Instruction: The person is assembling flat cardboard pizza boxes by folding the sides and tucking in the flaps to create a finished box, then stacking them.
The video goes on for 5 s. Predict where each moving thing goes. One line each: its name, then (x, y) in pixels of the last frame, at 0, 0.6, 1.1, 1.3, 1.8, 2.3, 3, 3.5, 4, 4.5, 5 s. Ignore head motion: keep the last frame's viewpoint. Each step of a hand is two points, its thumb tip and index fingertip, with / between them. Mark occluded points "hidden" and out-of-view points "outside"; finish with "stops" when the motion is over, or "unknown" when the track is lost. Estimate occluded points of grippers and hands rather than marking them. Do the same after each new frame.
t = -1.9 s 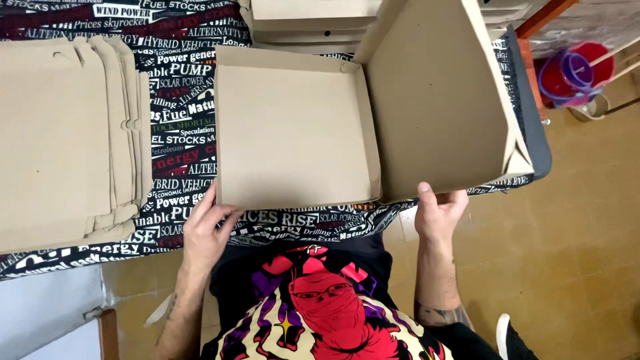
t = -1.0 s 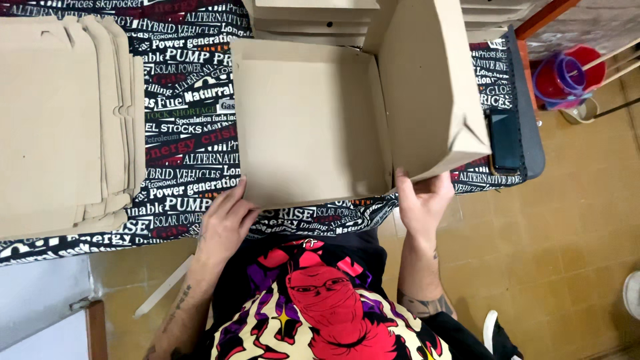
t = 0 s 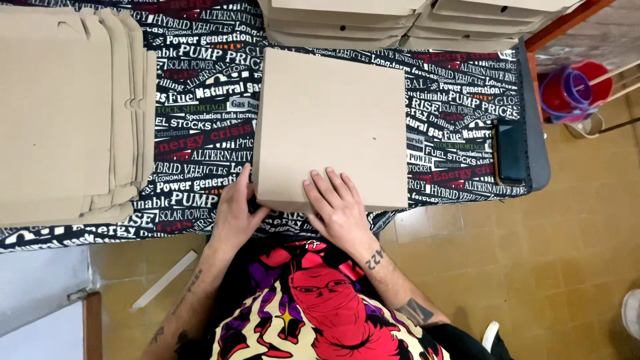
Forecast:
folded cardboard pizza box: (333, 130) (333, 130) (341, 132) (345, 133) (350, 165) (448, 90) outside outside outside stops
cardboard pizza box lid sheet: (48, 115) (48, 115) (48, 115) (48, 115) (48, 115) (48, 115) (48, 115) (48, 115) outside outside (77, 157)
left hand: (268, 202)/(244, 164) (270, 205)/(248, 164) (264, 93)/(250, 73) (288, 62)/(274, 49) (282, 82)/(274, 77) (277, 68)/(282, 57) (203, 151)/(194, 131) (145, 170)/(114, 159) (127, 169)/(131, 180) (117, 173)/(90, 167) (176, 188)/(175, 209)
right hand: (308, 209)/(304, 181) (307, 203)/(302, 188) (404, 182)/(421, 167) (405, 190)/(407, 195) (407, 217)/(411, 199) (515, 166)/(514, 144) outside outside outside (369, 132)/(371, 121) (366, 156)/(364, 145)

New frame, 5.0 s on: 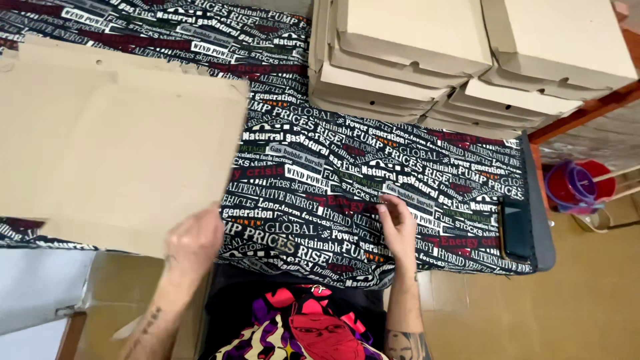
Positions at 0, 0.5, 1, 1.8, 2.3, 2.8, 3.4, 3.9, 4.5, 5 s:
cardboard pizza box lid sheet: (150, 165) (299, 196) (291, 188) (286, 191) (288, 190) (290, 190) (362, 199) (419, 198) (414, 198) (414, 198)
cardboard pizza box base sheet: hidden (129, 130) (129, 130) (129, 130) (129, 130) (129, 130) (129, 130) (129, 130) (42, 146) (201, 173)
left hand: (216, 206)/(209, 224) (316, 282)/(319, 279) (310, 280)/(316, 277) (309, 280)/(313, 275) (310, 280)/(314, 274) (302, 280)/(312, 276) (325, 264)/(329, 263) (301, 208)/(300, 198) (134, 190)/(145, 187) (231, 244)/(236, 239)
right hand: (382, 206)/(381, 196) (404, 203)/(402, 196) (400, 194)/(388, 182) (388, 191)/(376, 193) (396, 193)/(386, 192) (392, 189)/(377, 184) (443, 255)/(442, 241) (494, 263)/(494, 252) (368, 232)/(371, 221) (322, 183)/(328, 165)

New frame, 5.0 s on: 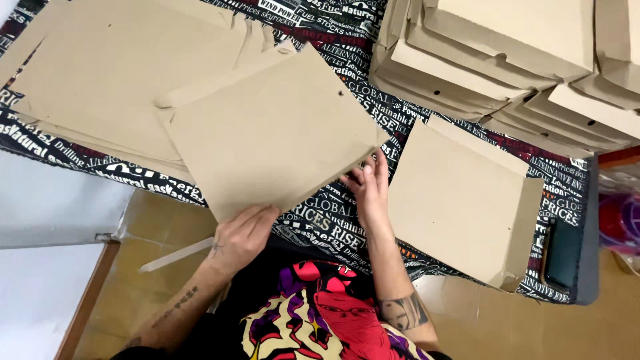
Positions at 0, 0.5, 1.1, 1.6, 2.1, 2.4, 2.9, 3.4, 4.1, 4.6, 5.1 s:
cardboard pizza box lid sheet: (462, 203) (462, 203) (462, 203) (462, 203) (462, 203) (462, 203) (462, 203) (462, 203) (491, 208) (528, 188) (537, 187)
cardboard pizza box base sheet: (275, 135) (271, 145) (267, 154) (287, 147) (290, 154) (296, 153) (305, 148) (310, 143) (340, 144) (386, 150) (432, 160)
left hand: (271, 210)/(276, 207) (212, 198)/(204, 169) (170, 149)/(171, 135) (209, 181)/(208, 176) (214, 196)/(221, 178) (221, 195)/(222, 183) (227, 201)/(228, 187) (225, 198)/(219, 195) (233, 201)/(225, 202) (285, 207)/(278, 205) (306, 223)/(298, 223)
right hand: (368, 168)/(376, 149) (363, 173)/(382, 152) (365, 172)/(387, 160) (298, 229)/(308, 199) (299, 228)/(284, 223) (299, 227)/(283, 223) (299, 226)/(285, 222) (410, 260)/(400, 260) (490, 288)/(488, 292) (511, 260)/(532, 250) (497, 255)/(528, 258)

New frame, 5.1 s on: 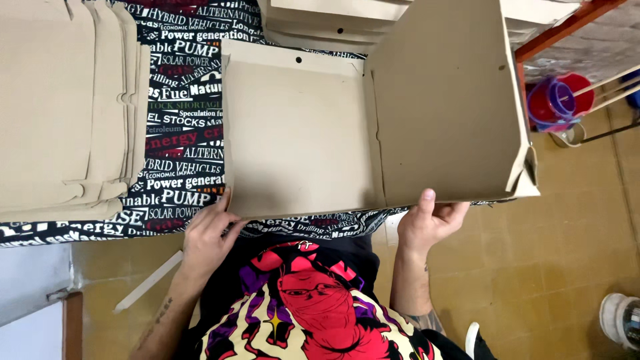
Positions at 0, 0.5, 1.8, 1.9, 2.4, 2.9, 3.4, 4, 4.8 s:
cardboard pizza box lid sheet: (450, 110) (437, 108) (313, 134) (308, 134) (299, 143) (306, 141) (308, 141) (314, 161) (308, 163)
left hand: (246, 217)/(237, 220) (227, 145)/(221, 132) (236, 73)/(241, 75) (232, 79)/(240, 73) (221, 88)/(230, 69) (236, 118)/(223, 95) (263, 223)/(257, 190) (271, 241)/(256, 206) (223, 82)/(226, 82)
right hand: (433, 188)/(460, 182) (414, 185)/(442, 179) (302, 221)/(311, 192) (295, 220)/(296, 198) (289, 228)/(287, 205) (286, 236)/(285, 207) (373, 205)/(379, 192) (387, 210)/(396, 195) (394, 218)/(393, 197)

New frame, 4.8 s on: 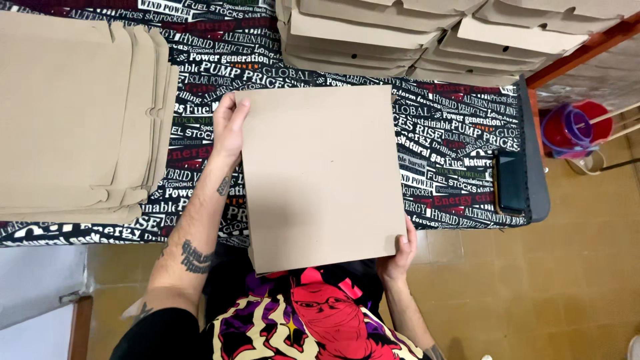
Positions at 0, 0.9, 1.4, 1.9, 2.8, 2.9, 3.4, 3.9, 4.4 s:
cardboard pizza box lid sheet: (322, 176) (312, 196) (378, 57) outside outside outside outside outside outside
flat cardboard pizza box sheet: (52, 112) (52, 112) (52, 112) (52, 112) (52, 112) (52, 112) (52, 112) (52, 112) (14, 110)
left hand: (247, 99)/(250, 99) (209, 126)/(234, 137) unknown
right hand: (404, 235)/(404, 214) (401, 238)/(399, 220) (450, 174)/(471, 127) (479, 51)/(486, 46) (430, 96)/(443, 86) (410, 123)/(420, 113) (368, 174)/(372, 162) (367, 177)/(370, 160) (360, 176)/(366, 156)

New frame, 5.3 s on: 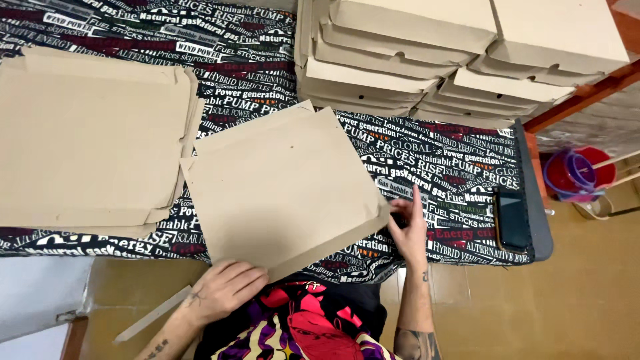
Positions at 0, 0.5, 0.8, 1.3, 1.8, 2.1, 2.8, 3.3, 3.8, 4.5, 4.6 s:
flat cardboard pizza box sheet: (285, 190) (303, 217) (347, 217) (361, 201) (364, 177) (366, 177) (349, 174) (323, 182) (350, 188) (356, 188) (357, 187)
left hand: (256, 279)/(264, 276) (244, 292)/(253, 293) (254, 221)/(263, 217) (291, 216)/(293, 205) (309, 256)/(309, 246) (317, 247)/(315, 246) (283, 228)/(281, 225) (240, 223)/(236, 212) (300, 261)/(295, 253) (283, 126)/(285, 126) (282, 129)/(285, 128)
right hand: (386, 213)/(416, 184) (395, 245)/(383, 236) (414, 302)/(399, 295) (357, 281)/(361, 279) (338, 242)/(341, 243) (334, 245)/(336, 245) (341, 258)/(337, 242) (396, 243)/(389, 231) (377, 253)/(381, 235) (352, 265)/(346, 261) (352, 265)/(346, 261)

